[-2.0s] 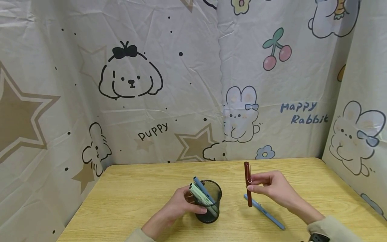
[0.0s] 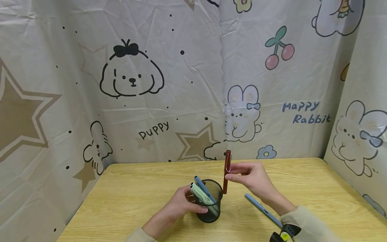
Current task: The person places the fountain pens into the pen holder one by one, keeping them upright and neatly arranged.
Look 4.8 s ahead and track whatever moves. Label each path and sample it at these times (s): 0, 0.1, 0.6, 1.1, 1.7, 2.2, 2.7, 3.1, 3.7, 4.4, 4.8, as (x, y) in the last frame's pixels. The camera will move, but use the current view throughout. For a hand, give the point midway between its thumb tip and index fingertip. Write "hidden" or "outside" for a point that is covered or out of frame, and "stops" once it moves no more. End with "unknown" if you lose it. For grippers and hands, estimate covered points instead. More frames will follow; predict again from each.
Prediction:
dark red fountain pen: (227, 172) (226, 171) (220, 173) (216, 175) (215, 179) (212, 193) stops
right hand: (224, 171) (223, 171) (217, 172) (214, 175) (213, 178) (214, 180) (225, 177) (234, 179) (244, 187) (254, 200) (258, 204)

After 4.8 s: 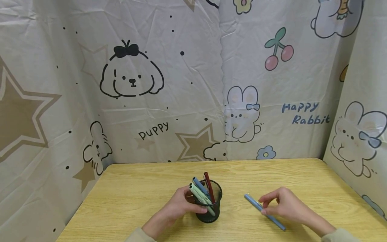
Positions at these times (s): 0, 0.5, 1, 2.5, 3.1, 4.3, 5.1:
right hand: (257, 205) (259, 208) (259, 209) (264, 211) (262, 210) (263, 210) (262, 206)

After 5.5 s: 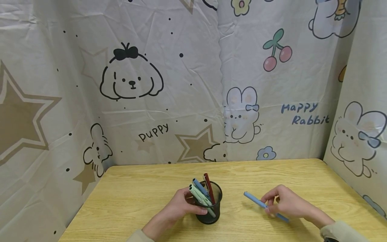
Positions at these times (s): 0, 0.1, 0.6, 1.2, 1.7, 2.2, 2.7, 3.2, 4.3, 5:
light blue fountain pen: (266, 207) (266, 206) (263, 204) (259, 201) (258, 199) (256, 196) (252, 193) (244, 186) (228, 176) (215, 179)
right hand: (260, 205) (260, 204) (256, 200) (254, 197) (253, 196) (253, 192) (249, 189) (241, 182) (226, 174) (213, 176)

